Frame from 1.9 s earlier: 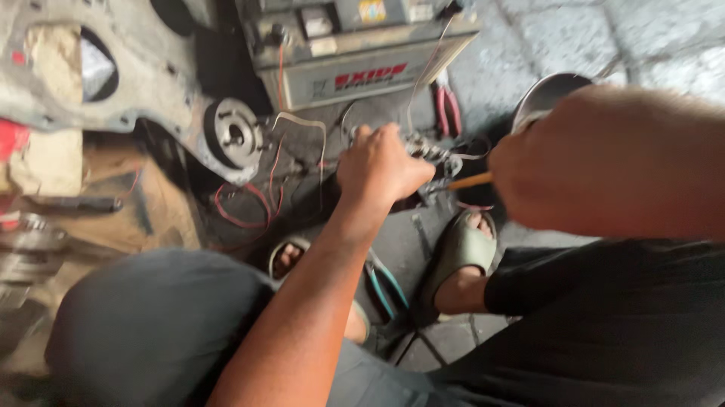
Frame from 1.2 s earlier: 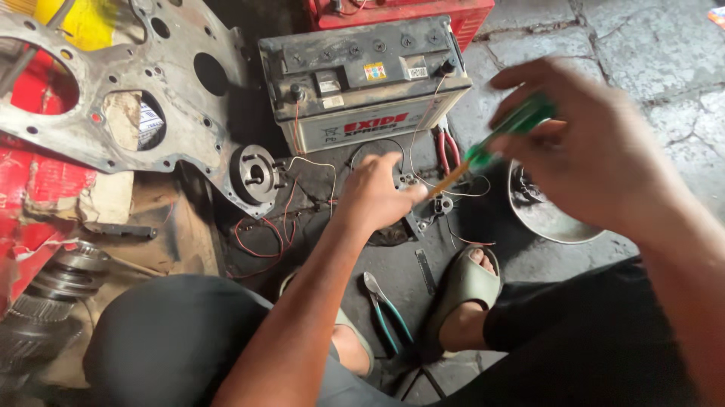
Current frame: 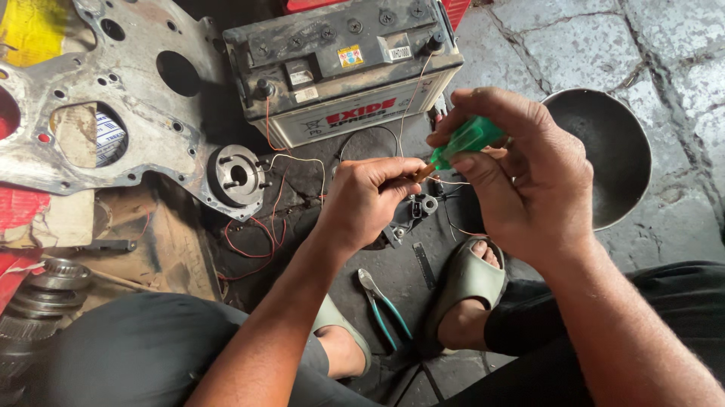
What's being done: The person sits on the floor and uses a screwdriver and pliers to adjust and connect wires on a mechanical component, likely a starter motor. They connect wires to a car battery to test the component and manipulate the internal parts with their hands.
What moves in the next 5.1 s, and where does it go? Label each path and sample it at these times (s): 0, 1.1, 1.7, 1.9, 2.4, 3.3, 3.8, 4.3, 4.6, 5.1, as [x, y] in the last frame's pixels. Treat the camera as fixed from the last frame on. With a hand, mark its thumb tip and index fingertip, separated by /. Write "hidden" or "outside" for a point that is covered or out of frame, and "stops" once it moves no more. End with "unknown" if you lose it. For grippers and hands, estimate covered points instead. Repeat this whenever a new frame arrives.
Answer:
green-handled screwdriver with yellow shaft: [447, 153] [446, 201] [449, 202] [449, 205] [455, 213] [462, 236] [477, 252] [384, 255] [339, 265] [310, 281]
round metal alternator: [404, 215] [404, 215] [404, 215] [404, 215] [404, 215] [384, 251] [388, 252] [365, 248] [349, 251] [333, 262]
left hand: [414, 183]/[425, 161] [424, 208]/[428, 186] [427, 209]/[436, 187] [433, 223]/[432, 186] [426, 215]/[434, 195] [367, 223]/[369, 209] [380, 211]/[372, 210] [376, 280]/[357, 220] [356, 287]/[337, 224] [338, 298]/[322, 233]
right hand: [456, 147]/[463, 92] [448, 190]/[454, 143] [465, 196]/[467, 140] [450, 200]/[461, 157] [448, 215]/[453, 172] [444, 234]/[462, 186] [445, 260]/[472, 221] [466, 276]/[479, 259] [387, 283]/[363, 241] [341, 284]/[325, 245]

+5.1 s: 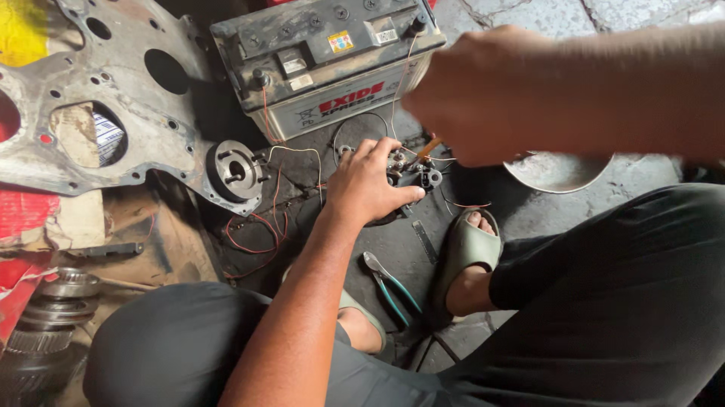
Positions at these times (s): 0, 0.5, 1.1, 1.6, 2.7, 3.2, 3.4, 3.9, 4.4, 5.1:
green-handled screwdriver with yellow shaft: [431, 146] [417, 155] [413, 167] [491, 64] [464, 98] [453, 108] [457, 109] [458, 107] [457, 108] [460, 197]
round metal alternator: [401, 177] [397, 183] [400, 193] [411, 197] [439, 106] [437, 113] [437, 120] [448, 125] [448, 129] [458, 156]
left hand: [420, 196]/[397, 145] [415, 197]/[389, 150] [426, 204]/[392, 168] [420, 236]/[382, 157] [423, 89]/[432, 80] [418, 105]/[414, 85] [414, 123]/[409, 88] [432, 142]/[426, 113] [436, 127]/[431, 123] [443, 130]/[435, 119]
right hand: [461, 140]/[444, 110] [457, 146]/[478, 124] [498, 178]/[509, 180] [532, 102]/[528, 74] [490, 83]/[479, 83] [487, 90]/[475, 92] [494, 92]/[482, 94] [505, 95]/[490, 96] [506, 97]/[492, 96] [460, 208]/[467, 206]

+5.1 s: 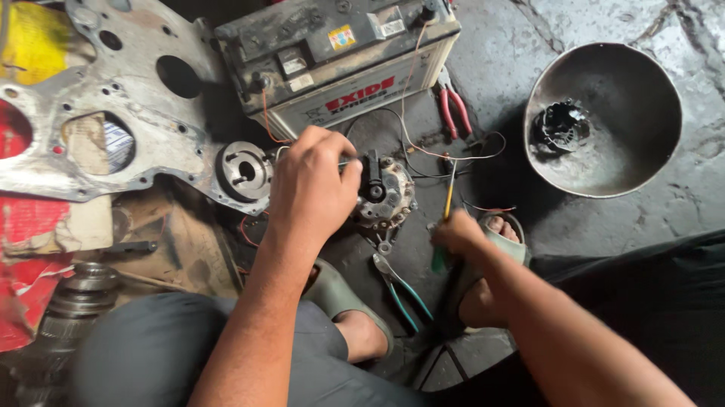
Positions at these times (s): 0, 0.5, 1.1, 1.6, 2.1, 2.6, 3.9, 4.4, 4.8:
green-handled screwdriver with yellow shaft: [446, 213] [427, 200] stops
round metal alternator: [379, 192] [380, 200] [389, 197] [417, 193] [399, 178] [396, 180] [379, 182] stops
left hand: [358, 162]/[350, 149] [355, 215]/[362, 203] [378, 215]/[373, 213] [414, 217]/[417, 196] [395, 183]/[400, 174] [394, 186]/[387, 180] [388, 230]/[372, 188] [382, 236]/[371, 197] [381, 240]/[366, 190]
right hand: [420, 236]/[432, 233] [407, 216]/[427, 212] [488, 201]/[494, 164] [544, 237]/[527, 172] [483, 278]/[453, 231] [478, 279]/[453, 231] [407, 235]/[388, 186] [400, 242]/[376, 183] [407, 251]/[380, 190]

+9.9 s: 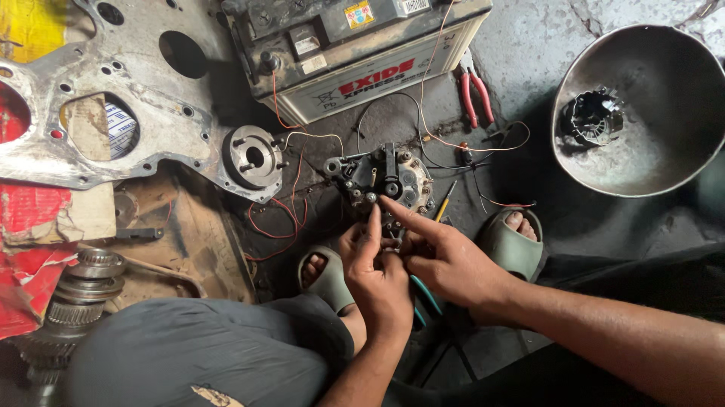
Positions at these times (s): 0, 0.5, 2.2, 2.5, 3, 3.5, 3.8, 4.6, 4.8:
round metal alternator: [387, 184] [387, 184] [387, 184] [387, 184] [387, 184] [387, 184] [390, 169] [389, 153] [392, 150]
left hand: [387, 248]/[377, 196] [390, 246]/[371, 196] [393, 178]/[387, 168] [420, 234]/[412, 235] [442, 215]/[441, 208] [373, 169]/[377, 134] [371, 152]/[371, 132] [375, 162]/[377, 150] [371, 167]/[373, 136]
right hand: [413, 267]/[383, 199] [416, 264]/[391, 200] [417, 235]/[388, 191] [436, 246]/[419, 232] [450, 202]/[456, 216] [434, 249]/[439, 242] [431, 246]/[430, 236] [438, 251]/[432, 239] [445, 262]/[437, 251]

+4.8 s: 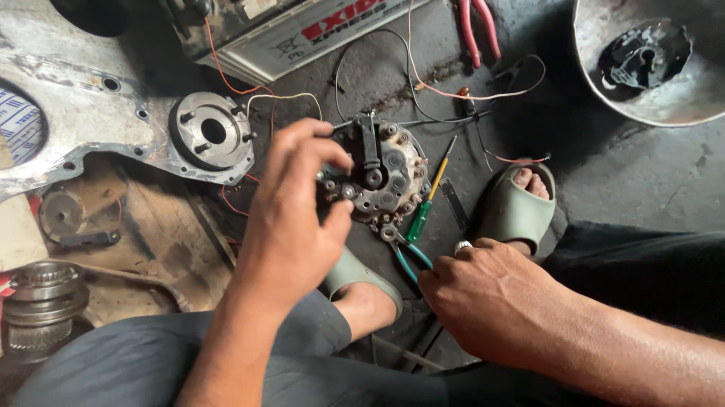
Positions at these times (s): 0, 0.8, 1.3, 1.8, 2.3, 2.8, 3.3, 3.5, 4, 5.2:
round metal alternator: [374, 176] [398, 203] [394, 203] [392, 203] [393, 202] [392, 201] [390, 201] [392, 200] [385, 217] [434, 260]
left hand: [344, 201]/[341, 162] [372, 230]/[362, 159] [373, 228]/[349, 153] [370, 229]/[341, 149] [377, 223]/[343, 146] [367, 226]/[341, 146] [367, 227]/[341, 146] [370, 224]/[342, 145] [343, 249]/[335, 165] [298, 231]/[335, 167]
right hand: [457, 312]/[446, 292] [490, 353]/[481, 325] [482, 355]/[473, 333] outside/[493, 406] [488, 349]/[479, 324] [486, 348]/[476, 324] [477, 353]/[470, 333] [485, 348]/[475, 323] [475, 210]/[471, 204] [552, 203]/[441, 179]

